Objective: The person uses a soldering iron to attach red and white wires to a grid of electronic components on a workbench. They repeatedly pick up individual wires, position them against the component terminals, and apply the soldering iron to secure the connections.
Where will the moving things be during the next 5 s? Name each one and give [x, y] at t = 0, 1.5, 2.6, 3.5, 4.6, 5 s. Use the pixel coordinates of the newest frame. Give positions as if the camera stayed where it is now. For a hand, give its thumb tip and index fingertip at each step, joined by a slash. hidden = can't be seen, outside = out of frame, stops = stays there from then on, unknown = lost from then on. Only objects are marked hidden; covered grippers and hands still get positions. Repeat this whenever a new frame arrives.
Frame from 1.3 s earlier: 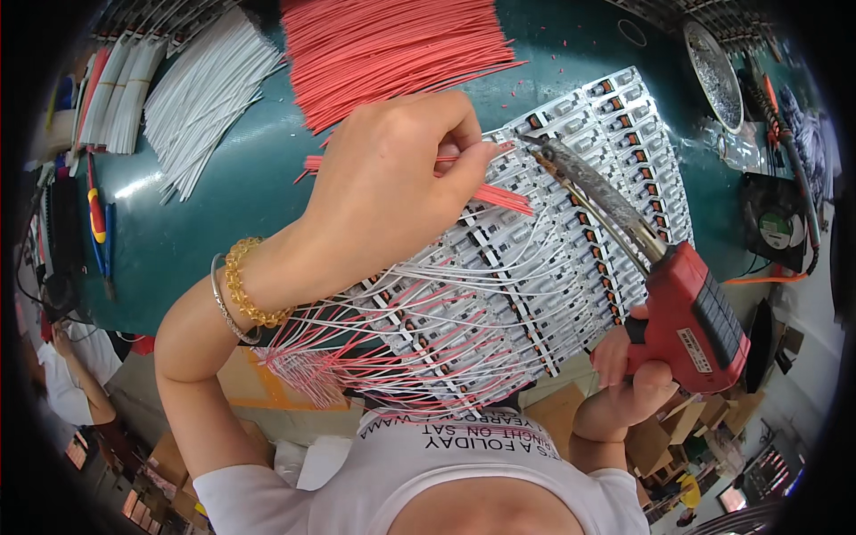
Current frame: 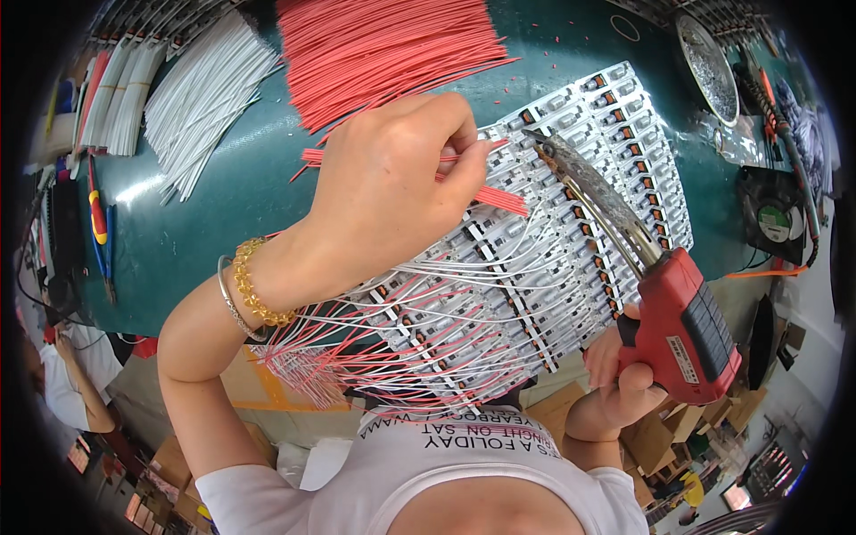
red soldering gun: [673, 310] [681, 319] [674, 320] [673, 324] [672, 328] [678, 339]
small bundle of red wires: [461, 185] [447, 194] [467, 208] [470, 209] [478, 212] [478, 213]
left hand: [474, 148]/[454, 150] [458, 165]/[469, 152] [484, 161]/[466, 158] [479, 160]/[466, 157] [485, 179]/[477, 179] [487, 178]/[478, 178]
right hand: [626, 379]/[638, 303] [652, 384]/[628, 296] [646, 387]/[626, 308] [642, 390]/[629, 305] [646, 392]/[628, 325] [647, 404]/[634, 320]

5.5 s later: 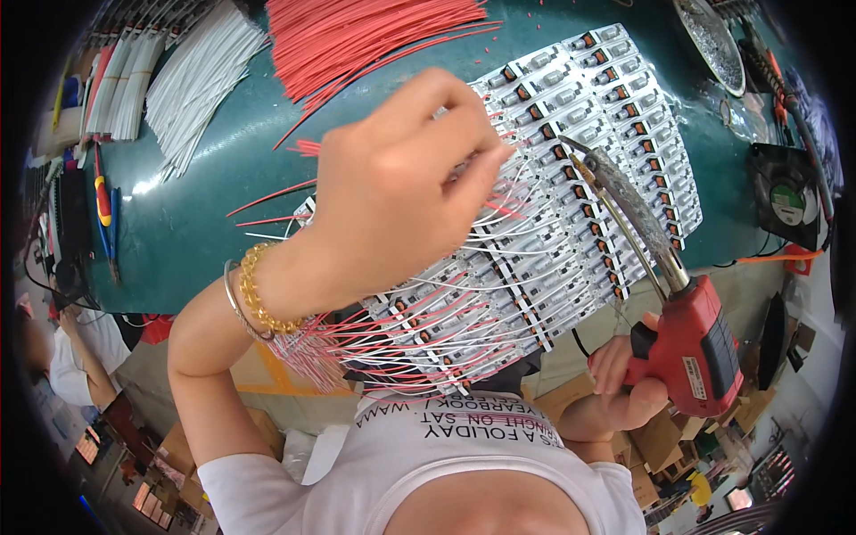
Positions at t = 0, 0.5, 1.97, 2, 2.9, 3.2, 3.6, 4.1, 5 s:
red soldering gun: [690, 329] [663, 334] [666, 340] [670, 340] [682, 348] [681, 358] [664, 353] [681, 359] [680, 358]
small bundle of red wires: [461, 187] [463, 194] [480, 205] [479, 205] [483, 204] [491, 212] [491, 213] [491, 213] [469, 204]
left hand: [480, 151]/[473, 149] [485, 165]/[483, 160] [501, 177]/[496, 176] [501, 177]/[496, 176] [507, 181]/[509, 168] [514, 199]/[511, 195] [510, 196]/[507, 196] [517, 197]/[512, 195] [457, 194]/[466, 190]
right hand: [659, 396]/[647, 304] [640, 384]/[630, 328] [639, 396]/[629, 327] [640, 398]/[631, 328] [647, 409]/[641, 318] [647, 417]/[642, 332] [641, 407]/[632, 340] [645, 416]/[641, 330] [648, 417]/[642, 328]

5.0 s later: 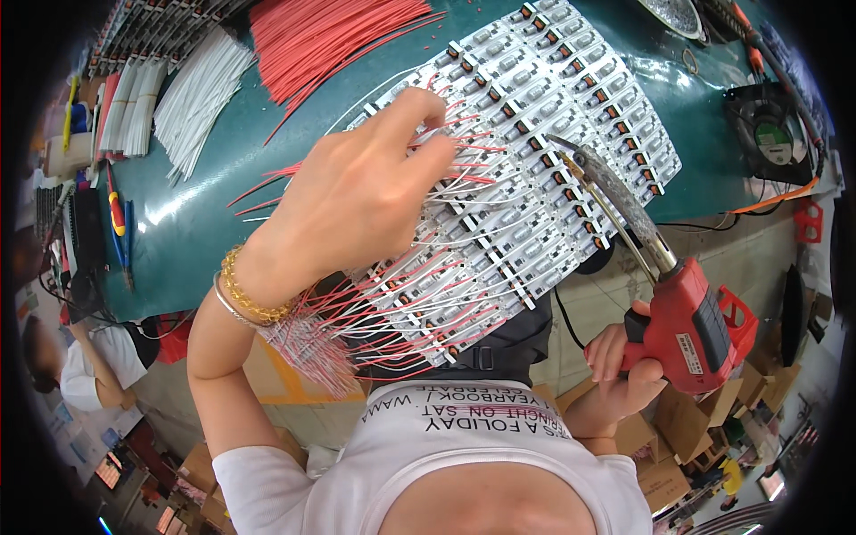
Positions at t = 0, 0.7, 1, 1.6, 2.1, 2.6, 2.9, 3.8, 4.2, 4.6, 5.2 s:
red soldering gun: [683, 312] [686, 313] [687, 338] [667, 320] [680, 327] [672, 342] [669, 343] [675, 355] [677, 357] [679, 356] [666, 360]
small bundle of red wires: [435, 174] [463, 190] [472, 176] [482, 182] [486, 176] [492, 202] [491, 202] [513, 212] [514, 212] [512, 208] [527, 229]
left hand: [423, 167]/[428, 160] [420, 185]/[422, 183] [466, 184]/[448, 197] [471, 182]/[461, 194] [468, 183]/[463, 194] [473, 209]/[466, 217] [473, 210]/[463, 218] [491, 217]/[488, 230] [495, 217]/[489, 231] [490, 208]/[486, 218] [506, 237]/[503, 246]
right hand: [655, 379]/[638, 288] [662, 381]/[640, 293] [654, 402]/[641, 309] [640, 385]/[626, 313] [647, 395]/[636, 306] [643, 405]/[632, 326] [636, 399]/[630, 331] [643, 416]/[633, 339] [634, 411]/[636, 344] [644, 410]/[641, 332] [642, 406]/[636, 351]

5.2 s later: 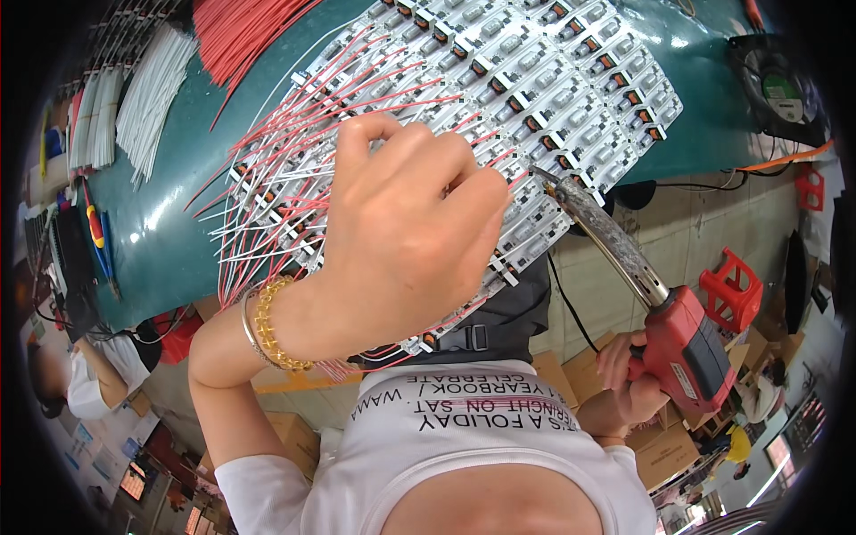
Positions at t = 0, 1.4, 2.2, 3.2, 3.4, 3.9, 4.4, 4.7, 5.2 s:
red soldering gun: [677, 336] [692, 340] [679, 353] [701, 325] [704, 332] [676, 354] [681, 360] [684, 363] [676, 371]
small bundle of red wires: [506, 187] [505, 205] [536, 195] hidden hidden hidden hidden hidden hidden
few red wires: hidden hidden hidden outside [455, 156] [526, 217] [529, 218] [532, 218] [549, 232]
left hand: [482, 198]/[476, 209] [485, 211]/[495, 200] [505, 195]/[511, 197] outside [419, 163]/[423, 161] [490, 229]/[491, 238] unknown
right hand: [650, 389]/[643, 324] [653, 400]/[650, 305] [640, 408]/[637, 327] [668, 383]/[658, 301] [675, 400]/[658, 303] [648, 412]/[639, 335] [647, 418]/[645, 331] [655, 419]/[648, 332] [648, 423]/[642, 344]

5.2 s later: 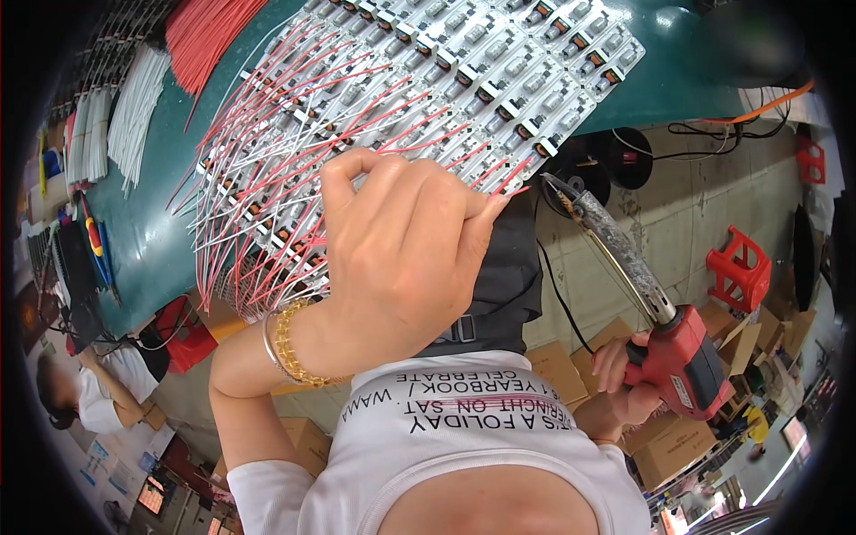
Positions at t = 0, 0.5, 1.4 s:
red soldering gun: [678, 349] [671, 345] [761, 318]
few red wires: [503, 193] [504, 189] [452, 212]
left hand: [474, 198]/[471, 216] [471, 197]/[470, 211] [407, 164]/[401, 162]
right hand: [649, 409]/[638, 321] [644, 397]/[631, 321] [707, 368]/[731, 258]

